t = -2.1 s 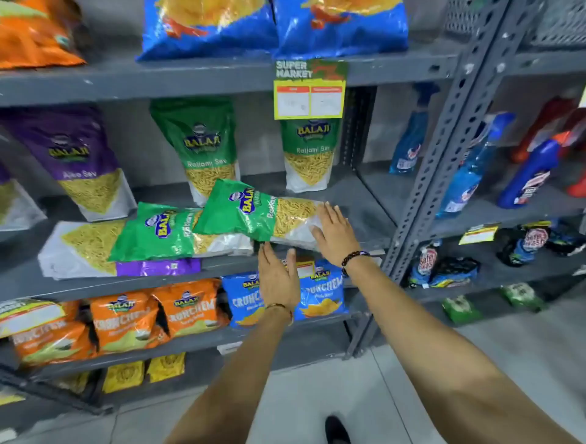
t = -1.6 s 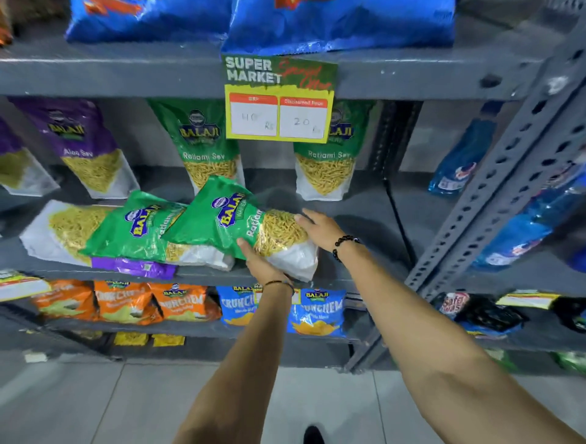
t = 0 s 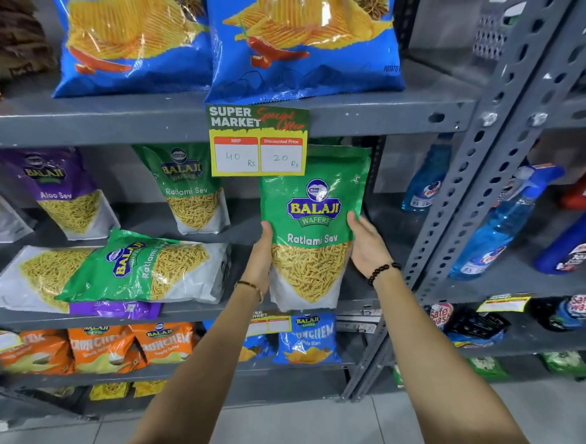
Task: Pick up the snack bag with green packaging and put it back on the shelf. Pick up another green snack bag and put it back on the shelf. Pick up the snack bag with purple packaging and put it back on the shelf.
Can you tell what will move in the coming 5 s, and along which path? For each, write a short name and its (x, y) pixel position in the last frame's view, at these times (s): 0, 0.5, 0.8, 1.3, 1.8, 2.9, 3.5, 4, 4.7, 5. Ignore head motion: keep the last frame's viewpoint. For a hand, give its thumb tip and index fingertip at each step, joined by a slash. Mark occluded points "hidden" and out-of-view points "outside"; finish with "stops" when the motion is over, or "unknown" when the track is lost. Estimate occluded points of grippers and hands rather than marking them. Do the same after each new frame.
green Balaji Ratlami Sev bag: (311, 227) (310, 213) (315, 220) stops
green Balaji Ratlami Sev bag: (145, 269) (145, 269) (145, 269) (145, 269) (146, 269) (25, 283) (136, 242) (191, 222) stops
purple Balaji Aloo Sev bag: (48, 279) (48, 279) (48, 279) (48, 279) (48, 279) (48, 279) (48, 279) (48, 279) (50, 286) (23, 295)
left hand: (269, 220)/(293, 226) (273, 219)/(281, 214) (261, 247)/(263, 247) (173, 284)/(184, 298) (148, 271)/(174, 285) (23, 286)/(56, 287) (114, 249)/(145, 250) (165, 230)/(180, 226) (66, 250)/(79, 246) (53, 259)/(67, 255)
right hand: (345, 208)/(344, 212) (341, 203)/(340, 201) (346, 225)/(349, 229) (234, 243)/(233, 255) (180, 238)/(200, 235) (128, 294)/(95, 306) (193, 265)/(188, 254) (229, 233)/(246, 232) (147, 305)/(161, 307) (94, 301)/(66, 312)

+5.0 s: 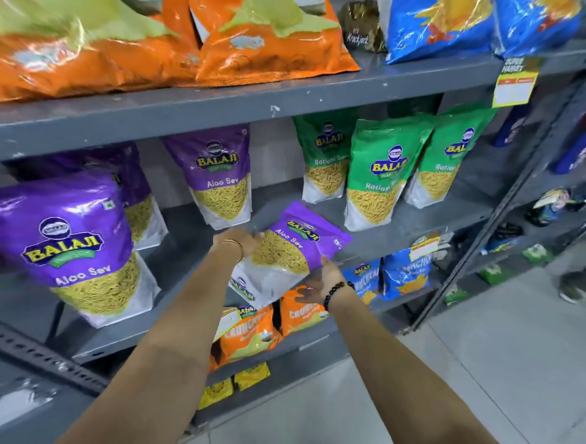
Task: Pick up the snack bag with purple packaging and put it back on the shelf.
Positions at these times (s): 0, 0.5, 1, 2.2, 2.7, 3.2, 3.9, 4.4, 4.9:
purple Balaji Aloo Sev bag: (287, 254) (288, 238) (271, 220) (242, 209) (238, 212) stops
left hand: (266, 230)/(252, 233) (267, 241)/(269, 248) (249, 243)/(251, 231) (244, 273)/(228, 258) (236, 272)/(219, 264) (235, 273)/(217, 263) (223, 289)/(203, 278) (158, 297)/(80, 319) (156, 297)/(82, 317)
right hand: (320, 254)/(302, 268) (312, 241)/(303, 246) (321, 215)/(305, 211) (272, 261)/(266, 237) (261, 261)/(262, 241) (262, 265)/(267, 244) (262, 266)/(267, 244) stops

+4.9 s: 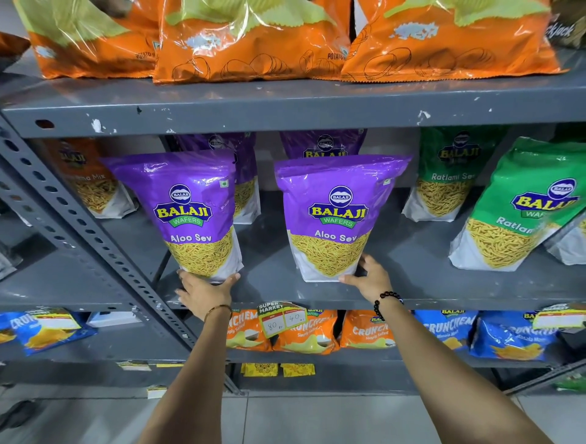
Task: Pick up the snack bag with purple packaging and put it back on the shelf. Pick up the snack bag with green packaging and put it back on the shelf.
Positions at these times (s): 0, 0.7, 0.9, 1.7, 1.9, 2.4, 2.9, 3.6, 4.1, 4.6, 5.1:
green Balaji Ratlami Sev bag: (522, 209) (522, 209) (522, 209) (522, 209) (522, 209) (500, 206) (508, 213) stops
left hand: (238, 273)/(181, 271) (239, 273)/(179, 273) (244, 284)/(183, 285) (444, 285)/(409, 260) (477, 275)/(440, 245) (462, 262)/(439, 248) (462, 269)/(438, 255) (463, 273)/(439, 256) (460, 273)/(438, 255) (457, 272)/(436, 257) (454, 283)/(418, 255)
right hand: (339, 278)/(351, 255) (339, 276)/(351, 256) (342, 286)/(366, 252) (511, 275)/(542, 259) (512, 267)/(536, 247) (494, 262)/(492, 245) (495, 272)/(493, 259) (493, 276)/(491, 260) (494, 277)/(491, 261) (492, 275)/(490, 260) (498, 285)/(508, 252)

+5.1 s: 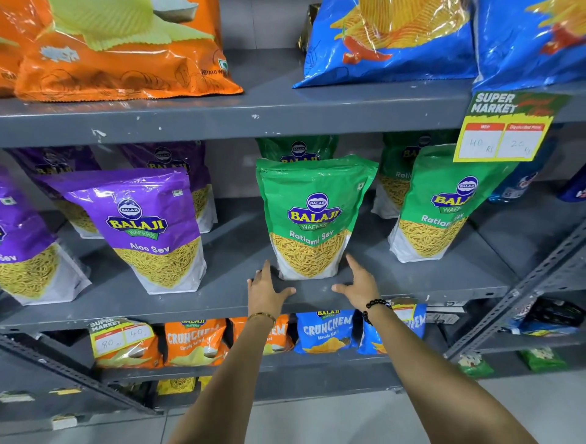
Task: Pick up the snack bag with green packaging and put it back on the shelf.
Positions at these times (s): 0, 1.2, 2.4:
left hand: (293, 287)/(267, 261) (414, 265)/(393, 250) (419, 261)/(399, 253)
right hand: (332, 286)/(348, 254) (437, 261)/(445, 236) (438, 266)/(442, 242)

